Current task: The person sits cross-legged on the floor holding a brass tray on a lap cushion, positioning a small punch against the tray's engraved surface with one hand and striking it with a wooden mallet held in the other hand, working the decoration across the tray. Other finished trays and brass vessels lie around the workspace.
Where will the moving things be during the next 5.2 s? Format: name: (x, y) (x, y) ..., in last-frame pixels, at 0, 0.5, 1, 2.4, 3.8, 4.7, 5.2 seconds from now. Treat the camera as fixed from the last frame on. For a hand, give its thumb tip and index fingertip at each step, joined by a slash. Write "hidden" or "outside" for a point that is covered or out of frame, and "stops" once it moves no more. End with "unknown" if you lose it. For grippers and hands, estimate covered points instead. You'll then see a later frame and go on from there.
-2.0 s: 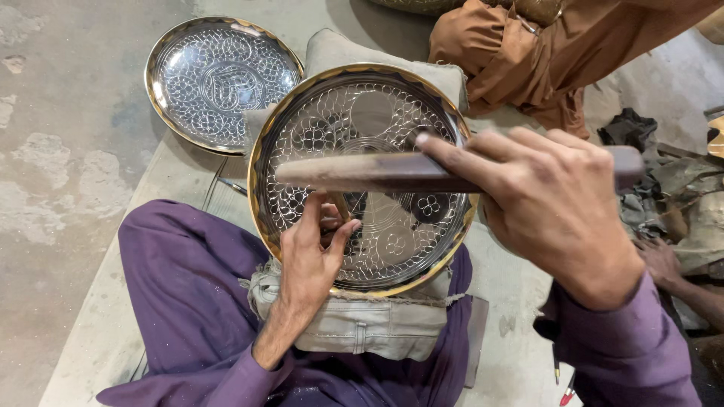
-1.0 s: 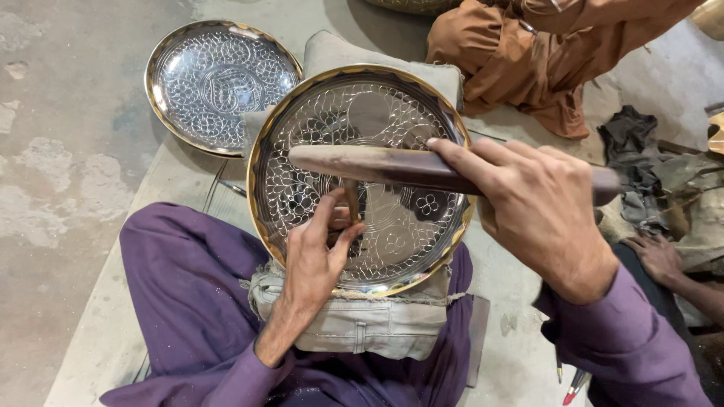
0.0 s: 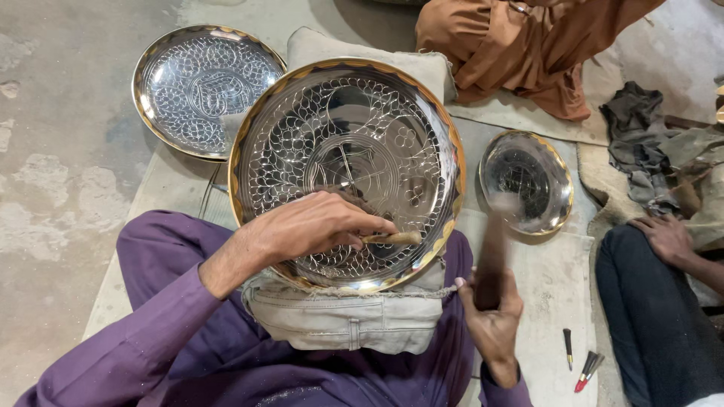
long wooden mallet: (494, 253) (523, 240) (513, 215) (488, 281) (456, 181) (438, 155) (454, 255)
small engraving punch: (388, 239) (382, 221) (377, 212) (391, 230) (328, 215) (354, 210) (386, 240)
left hand: (361, 246)/(397, 222) (359, 242)/(386, 206) (360, 239)/(381, 197) (358, 241)/(392, 216) (340, 235)/(319, 201) (351, 240)/(350, 198) (356, 249)/(384, 225)
right hand: (461, 282)/(477, 266) (470, 282)/(484, 251) (479, 271)/(489, 238) (468, 285)/(480, 259) (474, 192)/(440, 145) (481, 218)/(457, 160) (475, 287)/(487, 248)

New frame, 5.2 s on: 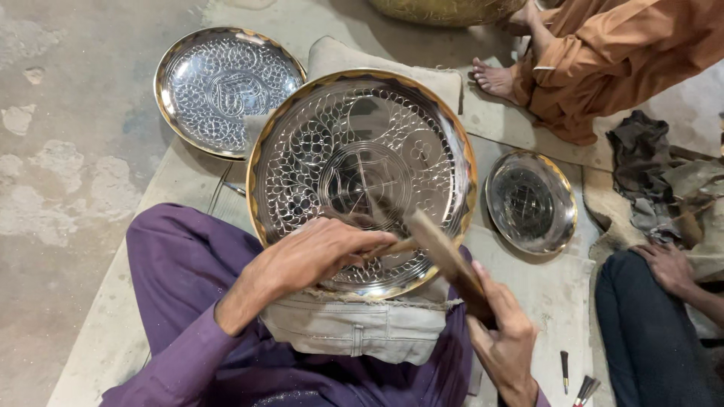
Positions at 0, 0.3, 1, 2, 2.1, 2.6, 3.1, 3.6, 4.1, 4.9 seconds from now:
long wooden mallet: (455, 269) (469, 248) (453, 199) (499, 239) (479, 251) (444, 249) (433, 236) (449, 236) (496, 329) (449, 271)
small engraving punch: (389, 249) (345, 213) (339, 220) (376, 233) (376, 237) (369, 234) (356, 218) (365, 229) (381, 265) (373, 241)
left hand: (359, 256)/(389, 234) (347, 240)/(343, 197) (344, 242)/(334, 206) (352, 252)/(381, 223) (354, 253)/(383, 223) (346, 253)/(374, 218) (343, 249)/(357, 206) (344, 254)/(364, 216) (344, 257)/(389, 247) (344, 257)/(381, 225)
right hand: (474, 302)/(488, 264) (492, 296)/(495, 246) (465, 211)/(440, 173) (466, 299)/(491, 269) (465, 301)/(494, 268) (465, 302)/(480, 254) (467, 286)/(467, 231) (472, 287)/(478, 238) (455, 340)/(489, 307) (473, 316)/(491, 273)

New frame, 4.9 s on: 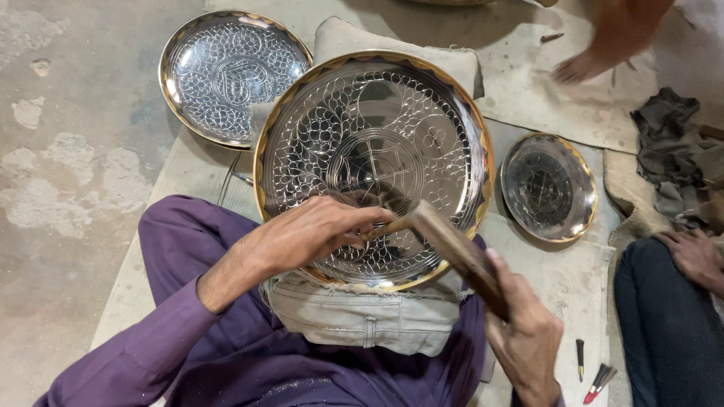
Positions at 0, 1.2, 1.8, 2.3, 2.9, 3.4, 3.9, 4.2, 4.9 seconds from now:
long wooden mallet: (462, 259) (440, 170) (455, 163) (439, 154) (442, 151) (412, 150) (484, 119) (501, 155) (594, 285)
small engraving punch: (385, 230) (357, 191) (332, 193) (330, 193) (343, 192) (333, 196) (247, 205) (256, 205) (331, 170)
left hand: (355, 246)/(392, 213) (352, 215)/(352, 175) (349, 212)/(328, 180) (348, 213)/(330, 192) (347, 217)/(340, 179) (347, 216)/(333, 187) (281, 226)/(253, 200) (281, 232)/(257, 201) (347, 207)/(332, 155)
right hand: (486, 304)/(505, 261) (494, 201)/(474, 152) (489, 177)/(428, 129) (468, 172)/(421, 117) (489, 175)/(450, 118) (468, 165)/(423, 119) (487, 180)/(510, 160) (474, 196)/(486, 188) (476, 287)/(499, 283)

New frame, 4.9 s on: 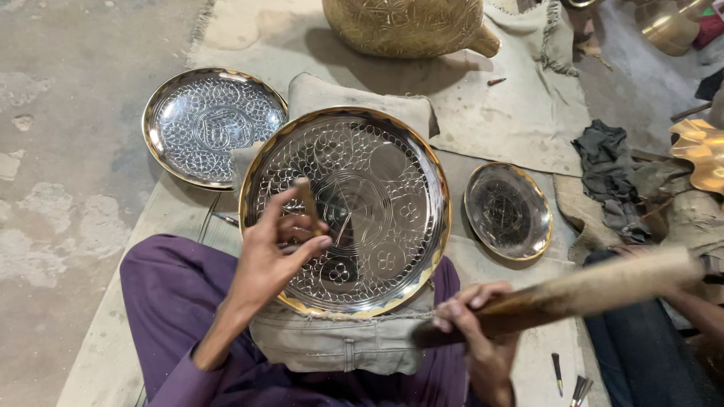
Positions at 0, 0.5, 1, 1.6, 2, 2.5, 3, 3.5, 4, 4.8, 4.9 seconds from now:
long wooden mallet: (557, 296) (492, 233) (464, 236) (448, 250) (439, 269) (439, 270) (451, 281) (573, 295) (479, 194) (392, 166) (398, 199)
small engraving punch: (309, 206) (375, 221) (384, 232) (387, 246) (385, 248) (385, 250) (386, 248) (354, 210) (364, 215) (349, 213) (353, 221)
left hand: (326, 240)/(309, 191) (359, 244)/(379, 211) (362, 252)/(388, 223) (363, 259)/(393, 234) (361, 261)/(391, 237) (360, 258)/(391, 236) (358, 252)/(392, 238) (354, 238)/(357, 202) (357, 240)/(368, 207) (351, 241)/(347, 208) (349, 239)/(352, 210)
right hand: (453, 308)/(473, 302) (458, 300)/(478, 275) (456, 294)/(478, 262) (458, 304)/(472, 258) (455, 309)/(475, 271) (453, 308)/(470, 276) (453, 319)/(471, 285) (452, 321)/(487, 280) (474, 257)/(493, 214) (455, 219)/(433, 160) (452, 225)/(431, 165)

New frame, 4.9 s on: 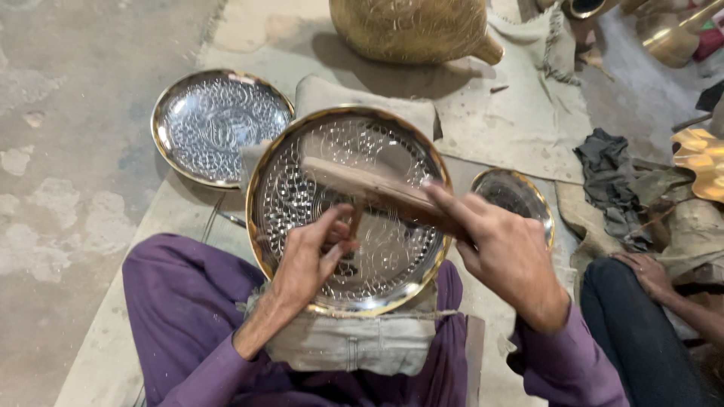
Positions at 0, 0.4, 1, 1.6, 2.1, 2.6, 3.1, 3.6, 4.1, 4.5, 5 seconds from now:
long wooden mallet: (402, 201) (450, 200) (459, 299) (496, 233) (458, 180) (391, 150) (410, 157) (435, 237) (443, 271) (481, 255) (455, 253)
small engraving punch: (355, 224) (378, 229) (391, 266) (388, 235) (377, 226) (350, 220) (363, 223) (385, 246) (389, 254) (386, 246) (386, 245)
left hand: (351, 242)/(355, 212) (358, 252)/(380, 220) (369, 261)/(397, 257) (364, 255)/(390, 222) (362, 252)/(378, 216) (350, 246)/(347, 209) (356, 250)/(362, 213) (361, 265)/(387, 230) (360, 260)/(392, 244) (361, 260)/(389, 232) (358, 261)/(388, 231)
right hand: (454, 228)/(434, 168) (467, 263)/(466, 208) (445, 316)/(469, 292) (470, 287)/(491, 252) (467, 258)/(471, 208) (453, 218)/(426, 161) (470, 235)/(454, 183) (461, 302)/(469, 275) (450, 334)/(462, 306) (465, 310)/(490, 277) (460, 306)/(477, 265)

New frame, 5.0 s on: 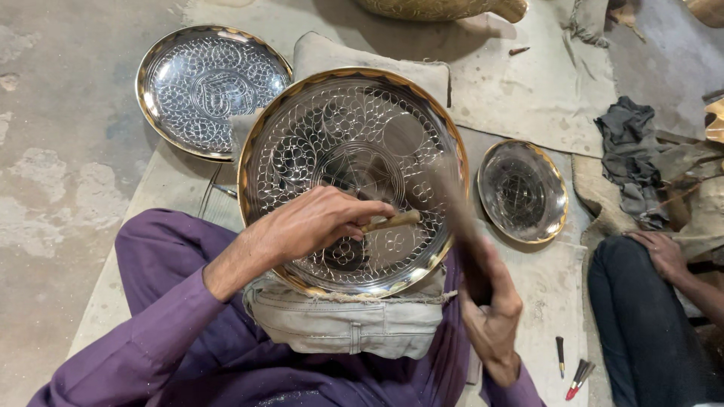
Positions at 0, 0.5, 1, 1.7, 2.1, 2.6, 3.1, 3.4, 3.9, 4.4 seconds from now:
long wooden mallet: (462, 230) (467, 181) (392, 127) (403, 171) (424, 139) (497, 189) (441, 228) (483, 291) (479, 239) (465, 242)
small engraving punch: (390, 222) (382, 207) (342, 198) (332, 204) (360, 201) (372, 210) (383, 227) (391, 241) (385, 214) (388, 218)
left hand: (361, 237)/(393, 207) (356, 228)/(383, 192) (346, 222)/(339, 184) (346, 224)/(327, 191) (354, 228)/(356, 189) (359, 241)/(372, 196) (355, 246)/(385, 212) (357, 246)/(390, 225) (361, 234)/(387, 201) (362, 239)/(391, 205)
right hand: (464, 283)/(484, 242) (480, 249)/(493, 193) (457, 184)/(432, 132) (447, 189)/(406, 138) (472, 216)/(452, 158) (484, 258)/(502, 222) (475, 282)/(479, 247) (459, 298)/(476, 276) (468, 293)/(494, 260) (470, 289)/(491, 249)

